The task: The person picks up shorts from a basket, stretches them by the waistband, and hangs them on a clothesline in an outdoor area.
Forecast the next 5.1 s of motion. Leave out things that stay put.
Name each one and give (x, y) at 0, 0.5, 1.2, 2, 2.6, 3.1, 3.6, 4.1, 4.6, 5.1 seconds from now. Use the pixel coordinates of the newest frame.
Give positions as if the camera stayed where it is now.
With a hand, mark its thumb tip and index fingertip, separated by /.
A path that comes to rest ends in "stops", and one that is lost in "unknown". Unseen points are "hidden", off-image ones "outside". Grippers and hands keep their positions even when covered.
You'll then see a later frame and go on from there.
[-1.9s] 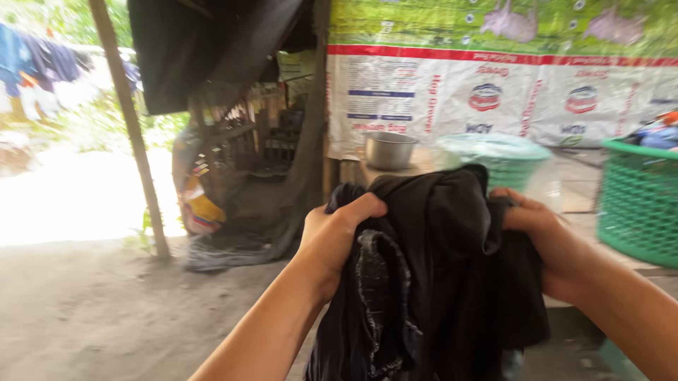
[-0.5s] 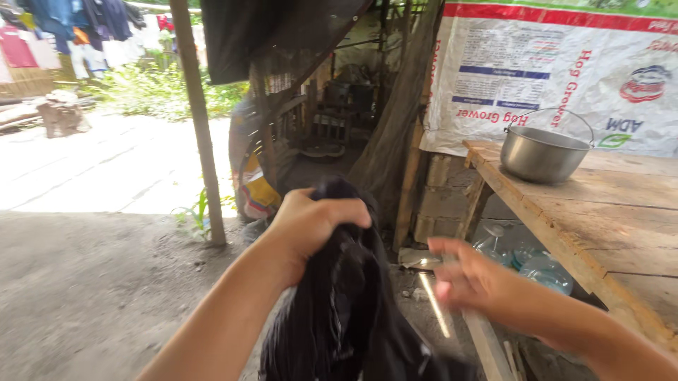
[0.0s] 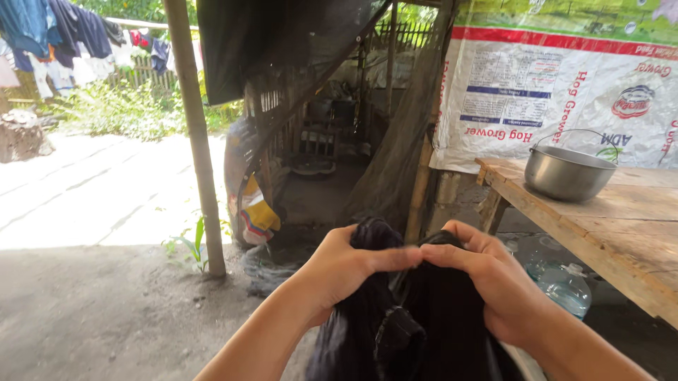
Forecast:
black drawstring shorts: (450, 323) (420, 303) (381, 286) (395, 290) (347, 294) (378, 290) hidden hidden hidden (407, 285)
dark pinstriped shorts: (366, 317) (370, 266) (306, 250) (292, 256) (299, 278) (294, 285) (280, 234) (268, 261) (284, 265) (275, 278)
left hand: (413, 254)/(399, 248) (382, 162)/(388, 184) (264, 225)/(254, 224) (219, 204)/(223, 207) (337, 212)/(339, 218) (262, 272)/(271, 254) (281, 112)/(276, 101) (295, 162)/(298, 156) (214, 177)/(220, 155) (164, 248)/(168, 245)
right hand: (429, 250)/(424, 243) (386, 227)/(378, 217) (372, 236)/(378, 247) (391, 231)/(396, 247) (315, 246)/(323, 247) (358, 234)/(361, 223) (320, 286)/(339, 263) (287, 249)/(283, 249) (328, 314)/(328, 316) (361, 225)/(378, 221)

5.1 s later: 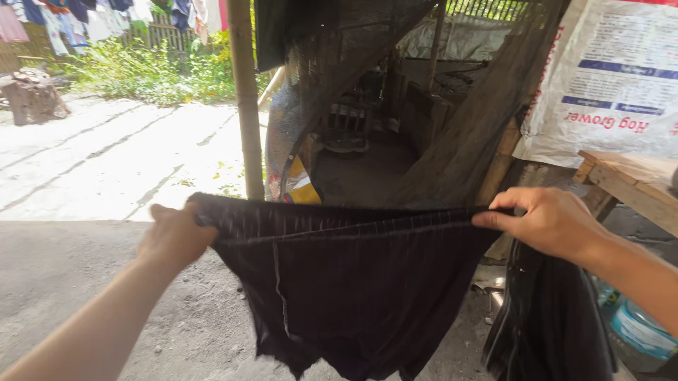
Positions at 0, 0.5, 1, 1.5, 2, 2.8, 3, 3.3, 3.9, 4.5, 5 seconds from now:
black drawstring shorts: (551, 317) (491, 303) (361, 256) (314, 179) (263, 176) (173, 151) (176, 166) (169, 147) (127, 127) (139, 111) (129, 114)
dark pinstriped shorts: (350, 286) (342, 289) (289, 285) (216, 261) (174, 246) (120, 157) (89, 168) (48, 168) (39, 143) (44, 129) (72, 112)
left hand: (205, 237)/(207, 232) (260, 182)/(272, 182) (362, 190)/(360, 198) (302, 245)/(290, 250) (198, 204)/(187, 208) (116, 70)/(115, 65) (81, 101)/(78, 98) (86, 137)/(76, 130) (48, 106)/(40, 105) (72, 93)/(70, 94) (81, 82)/(82, 83)
right hand: (476, 226)/(493, 221) (478, 204)/(469, 202) (354, 153)/(332, 145) (301, 83)/(290, 74) (288, 81)/(279, 78) (233, 188)/(245, 199) (234, 155)/(246, 158) (240, 115)/(242, 109) (189, 96)/(192, 89) (193, 86)/(199, 84) (186, 114)/(190, 114)

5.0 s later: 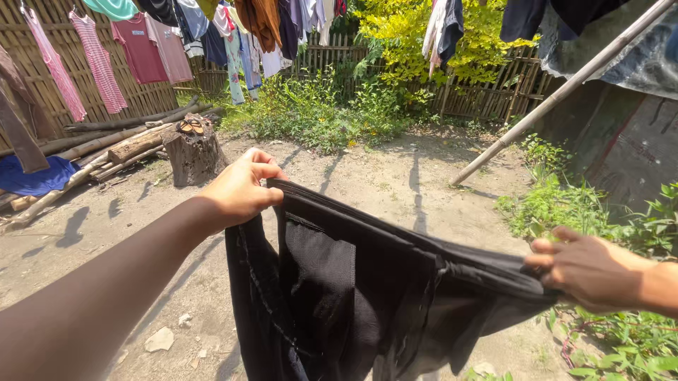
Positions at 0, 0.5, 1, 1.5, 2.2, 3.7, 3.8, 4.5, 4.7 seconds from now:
black drawstring shorts: (397, 296) (384, 219) (386, 153) (400, 113) (453, 84) (579, 12) outside (585, 30) (577, 34)
dark pinstriped shorts: (254, 307) (257, 204) (296, 151) (339, 144) (425, 131) (486, 74) (492, 71) (518, 55) (520, 53)
left hand: (281, 201)/(281, 198) (287, 149)/(291, 145) (320, 102)/(323, 103) (345, 105)/(348, 103) (454, 108)/(462, 106) outside outside outside outside
right hand: (547, 293)/(546, 284) (513, 209)/(521, 211) (502, 138)/(513, 133) (459, 50)/(467, 43) (477, 43)/(482, 34) outside unknown

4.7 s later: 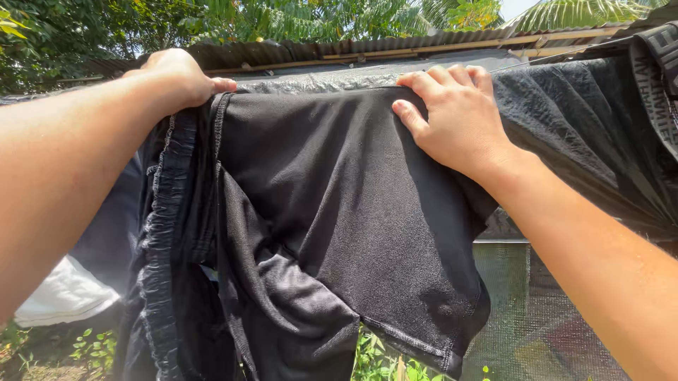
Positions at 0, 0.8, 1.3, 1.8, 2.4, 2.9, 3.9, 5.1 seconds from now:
black drawstring shorts: (344, 228) (349, 210) stops
dark pinstriped shorts: (164, 265) outside outside outside outside outside outside outside
dark briefs with lettered waistband: (657, 90) (657, 90) (657, 90) (657, 90) (657, 90) (657, 90) (657, 90) outside
left hand: (238, 84)/(182, 85) (214, 225)/(134, 219) outside outside outside outside (666, 237)/(595, 224) (614, 226)/(541, 203)
right hand: (399, 110)/(405, 84) (471, 292)/(487, 269) outside outside outside outside unknown

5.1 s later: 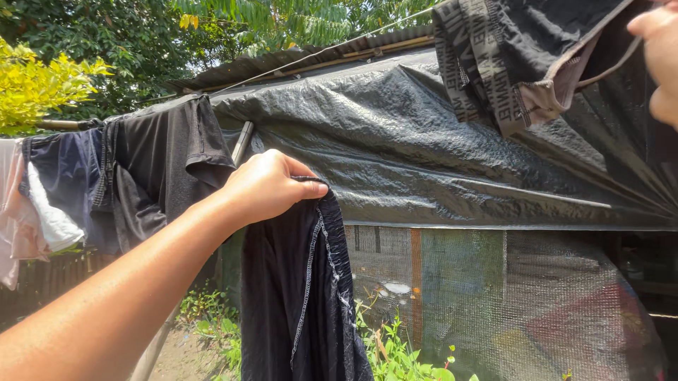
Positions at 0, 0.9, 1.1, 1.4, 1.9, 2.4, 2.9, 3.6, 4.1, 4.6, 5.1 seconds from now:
dark pinstriped shorts: (302, 291) outside outside outside outside outside outside outside outside outside (370, 327)
dark briefs with lettered waistband: (530, 58) hidden hidden hidden hidden hidden hidden hidden hidden hidden (511, 95)
left hand: (322, 194)/(311, 183) outside outside outside outside outside outside outside/(178, 363) (178, 366)/(170, 352) (194, 323)/(203, 310) (232, 224)/(239, 206)
right hand: (564, 69)/(571, 39) outside outside outside outside outside outside (490, 319)/(480, 300) (439, 311)/(439, 306) (449, 309)/(438, 301) (394, 230)/(431, 200)

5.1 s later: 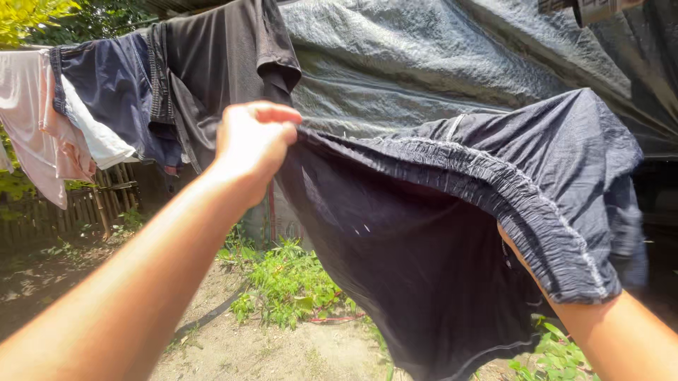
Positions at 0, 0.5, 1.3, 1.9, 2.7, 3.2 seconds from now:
dark pinstriped shorts: (456, 228) (457, 192) (318, 181) (408, 86) (420, 79) (363, 40)
left hand: (293, 135)/(297, 117) (389, 158)/(363, 97) (301, 72)/(304, 62) outside outside (356, 84)/(357, 72)
right hand: (485, 130)/(528, 97) (423, 130)/(431, 113) (368, 222)/(375, 231) (505, 76)/(528, 36) outside (485, 32)/(483, 7)

